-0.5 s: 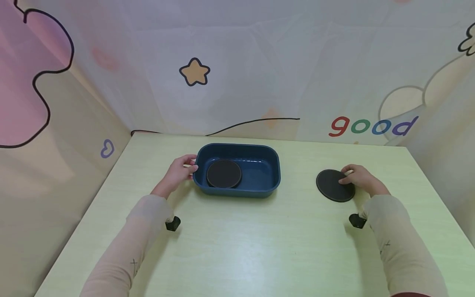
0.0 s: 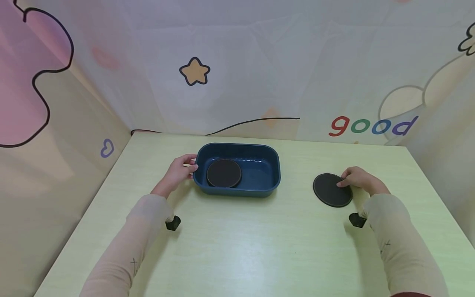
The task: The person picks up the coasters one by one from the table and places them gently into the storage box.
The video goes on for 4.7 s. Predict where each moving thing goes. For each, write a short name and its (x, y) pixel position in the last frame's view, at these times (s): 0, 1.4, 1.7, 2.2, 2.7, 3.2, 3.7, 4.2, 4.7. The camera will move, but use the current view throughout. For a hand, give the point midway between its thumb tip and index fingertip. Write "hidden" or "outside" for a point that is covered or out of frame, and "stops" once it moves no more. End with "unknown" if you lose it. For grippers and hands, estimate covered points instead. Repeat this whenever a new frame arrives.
round black coaster: (332, 190) (322, 178) (312, 171) (290, 161) (271, 157) (249, 158) (234, 162) (226, 167) (224, 171)
right hand: (334, 180) (329, 164) (320, 158) (303, 151) (284, 148) (266, 149) (251, 154) (242, 158) (241, 161)

